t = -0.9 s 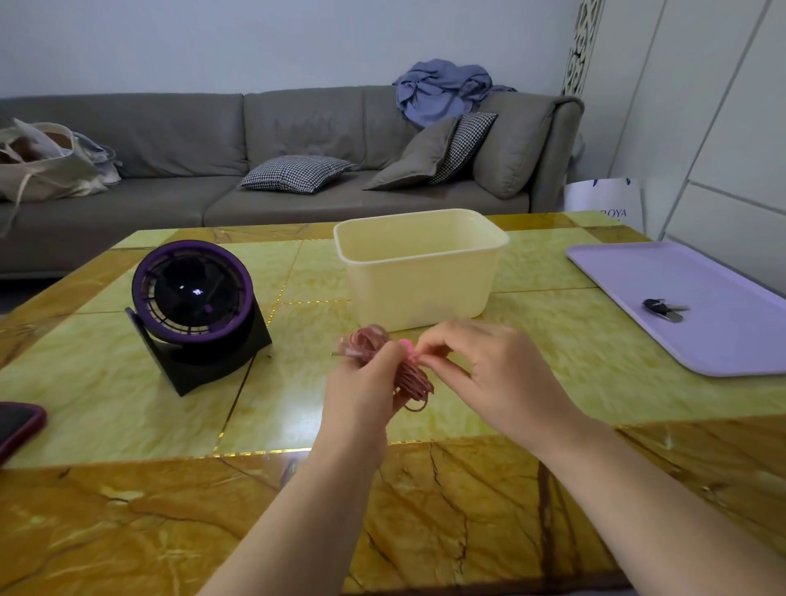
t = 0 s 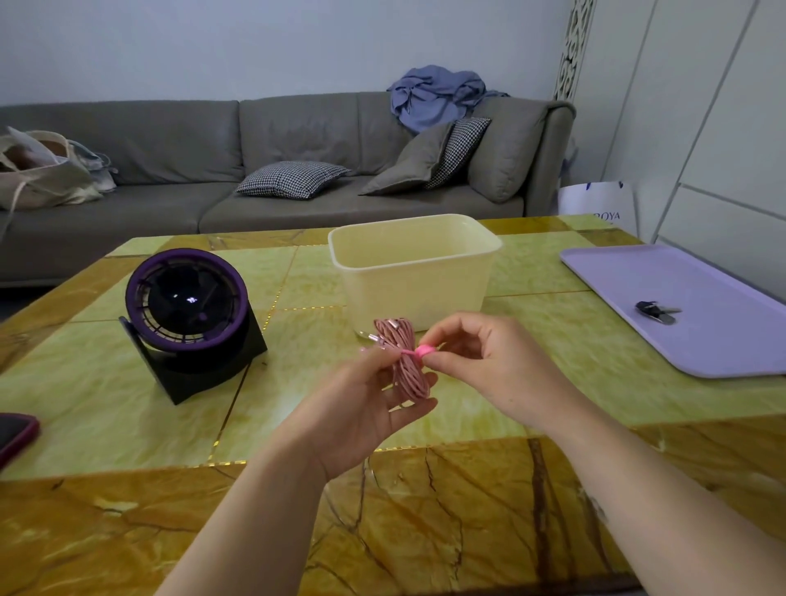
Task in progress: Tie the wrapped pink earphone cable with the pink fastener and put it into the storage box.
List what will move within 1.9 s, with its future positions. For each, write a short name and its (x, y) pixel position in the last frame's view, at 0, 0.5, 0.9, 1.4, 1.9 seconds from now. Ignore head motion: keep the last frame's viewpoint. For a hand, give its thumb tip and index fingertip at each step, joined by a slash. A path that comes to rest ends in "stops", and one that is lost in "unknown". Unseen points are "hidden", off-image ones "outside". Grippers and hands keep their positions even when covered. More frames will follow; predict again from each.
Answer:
coiled pink earphone cable with pink fastener: (403, 356) (400, 349) (394, 342) (404, 239) (415, 252)
left hand: (409, 352)/(427, 352) (405, 340)/(422, 344) (397, 337)/(418, 329) (372, 237)/(385, 247) (359, 272)/(372, 256)
right hand: (419, 356)/(418, 350) (432, 334)/(425, 320) (398, 350)/(395, 328) (412, 242)/(414, 235) (426, 240)/(418, 243)

